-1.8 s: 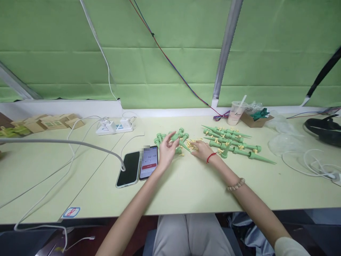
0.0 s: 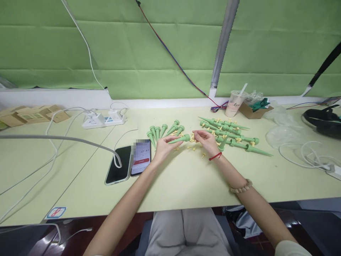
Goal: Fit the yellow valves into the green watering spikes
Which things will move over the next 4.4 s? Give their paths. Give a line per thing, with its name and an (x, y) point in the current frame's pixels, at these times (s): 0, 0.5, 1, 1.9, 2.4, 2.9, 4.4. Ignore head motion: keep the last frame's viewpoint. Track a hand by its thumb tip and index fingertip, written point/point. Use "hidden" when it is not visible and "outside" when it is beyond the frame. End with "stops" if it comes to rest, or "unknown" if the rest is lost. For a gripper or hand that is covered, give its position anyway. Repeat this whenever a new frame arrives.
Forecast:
small yellow valve: (192, 135) (188, 136) (193, 133) (191, 134) (191, 135) (189, 138) (189, 144)
left hand: (184, 141)/(181, 137) (177, 133)/(180, 136) (174, 133)/(176, 134) (184, 141)/(186, 141) (180, 136)/(183, 133) (191, 146)/(188, 139) (187, 151)/(186, 152)
right hand: (193, 133)/(191, 134) (188, 140)/(188, 137) (192, 135)/(192, 133) (192, 135)/(191, 134) (192, 135)/(192, 135) (190, 138)/(189, 138) (189, 139)/(190, 150)

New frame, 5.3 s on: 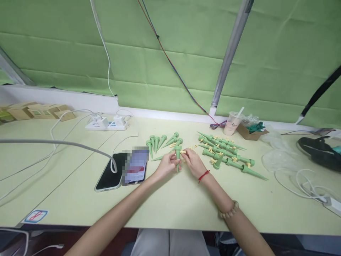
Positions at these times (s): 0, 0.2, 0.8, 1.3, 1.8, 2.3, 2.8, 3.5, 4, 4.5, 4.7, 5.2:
green watering spike: (178, 154) (179, 158) (179, 156) (178, 149) (174, 148) (175, 149) (178, 151) (179, 151) (180, 150) (183, 151) (190, 156) (213, 154)
small yellow valve: hidden hidden hidden hidden (196, 167) (186, 149) (185, 153) (184, 154) (186, 153) (187, 156) hidden hidden
left hand: (184, 161)/(183, 160) (184, 164)/(181, 164) (182, 164)/(180, 164) (179, 157)/(180, 156) (182, 155)/(176, 154) (182, 156)/(177, 155) (180, 159)/(180, 160) (179, 158)/(180, 160) (178, 157)/(180, 159) (180, 158)/(184, 156) (179, 160)/(188, 152) (201, 153)/(209, 149)
right hand: (183, 153)/(183, 159) (183, 155)/(185, 162) (184, 154)/(186, 162) (191, 145)/(190, 155) (197, 169)/(194, 167) (186, 150)/(183, 148) (187, 151)/(185, 160) (186, 149)/(186, 161) (188, 149)/(188, 162) (187, 150)/(188, 160) (188, 151)/(192, 163) (212, 154)/(208, 147)

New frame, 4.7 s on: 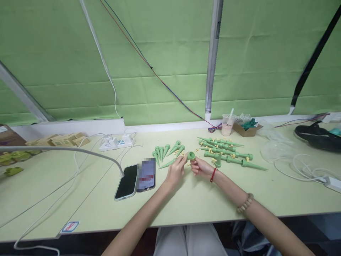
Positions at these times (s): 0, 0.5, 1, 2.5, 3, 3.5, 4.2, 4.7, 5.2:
green watering spike: (191, 157) (208, 151) (221, 150) stops
green watering spike: (168, 164) (168, 164) (168, 164) (159, 146) (161, 149) (178, 156) (179, 156) (181, 157) (182, 158)
small yellow valve: hidden hidden hidden (177, 153) (178, 151) (188, 155) stops
left hand: (182, 163)/(189, 154) (199, 153)/(204, 148) (186, 161)/(187, 153) (166, 149)/(164, 147) (169, 150)/(169, 149) (185, 159)/(180, 149) (186, 160)/(181, 150) stops
right hand: (189, 154)/(194, 163) (208, 152)/(205, 147) (218, 150)/(219, 145) (176, 155)/(177, 153) (179, 153)/(177, 149) (190, 153)/(188, 148) (188, 153)/(188, 148) (187, 155)/(187, 152) (186, 155)/(188, 155)

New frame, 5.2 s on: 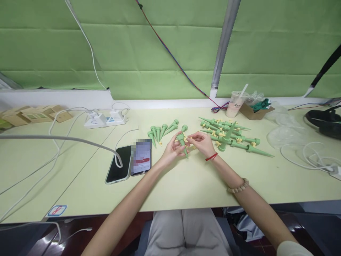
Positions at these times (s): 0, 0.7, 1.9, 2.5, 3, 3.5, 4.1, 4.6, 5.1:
green watering spike: (183, 143) (181, 144) (180, 143) (180, 140) (179, 144) (180, 145) (180, 147) (180, 142) (141, 145)
small yellow valve: (186, 139) (186, 141) (185, 144) (185, 141) (183, 142) (183, 143) (183, 144) (184, 144) (144, 140)
left hand: (187, 146)/(182, 132) (187, 147)/(183, 134) (184, 149)/(182, 136) (183, 145)/(180, 131) (184, 147)/(180, 133) (185, 147)/(181, 134) (186, 146)/(182, 136) (181, 146)/(181, 133) (144, 145)/(132, 133)
right hand: (187, 139)/(188, 138) (187, 142)/(186, 143) (184, 139)/(188, 150) stops

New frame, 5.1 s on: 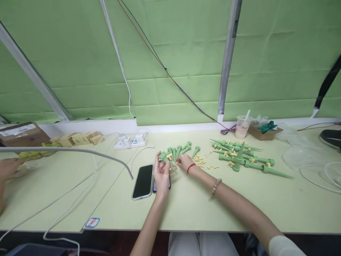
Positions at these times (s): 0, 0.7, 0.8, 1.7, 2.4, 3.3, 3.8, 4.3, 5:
green watering spike: (167, 160) (188, 163) (189, 162) (197, 163) (203, 166) (220, 167) (249, 138) (245, 138) (248, 134)
small yellow valve: (169, 156) (192, 159) (193, 158) hidden hidden hidden hidden hidden hidden
small yellow valve: (185, 159) (201, 156) (202, 156) (205, 161) (212, 170) hidden hidden hidden hidden
left hand: (170, 160)/(159, 151) (193, 161)/(182, 149) (195, 162)/(184, 149) (202, 167)/(198, 153) (209, 173)/(203, 157) (211, 173)/(219, 162) (239, 144)/(245, 134) (241, 157)/(237, 147) (239, 160)/(231, 146)

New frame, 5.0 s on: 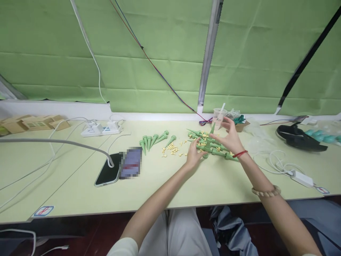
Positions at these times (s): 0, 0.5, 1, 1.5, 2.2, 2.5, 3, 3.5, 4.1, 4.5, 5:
green watering spike: (213, 128) (210, 135) stops
green watering spike: (171, 141) (171, 140) (158, 140) (150, 158) (163, 158) (164, 148) (167, 149) (169, 151) (170, 150) (168, 154) (168, 155)
left hand: (206, 152)/(200, 138) (171, 142)/(170, 142) (164, 144)/(160, 140) (157, 164)/(151, 150) (166, 159)/(163, 148) (168, 149)/(163, 138) (171, 153)/(167, 140) (172, 153)/(170, 141) (174, 155)/(171, 142) (173, 156)/(173, 148) (174, 157)/(173, 149)
right hand: (211, 135)/(223, 118) (202, 145)/(203, 144) (193, 158)/(190, 155) (179, 157)/(176, 153) (176, 152)/(173, 152) (176, 148)/(176, 148) (173, 148)/(174, 144) (174, 147)/(175, 145) (172, 145)/(179, 153) (173, 152)/(176, 157) (172, 152)/(175, 157)

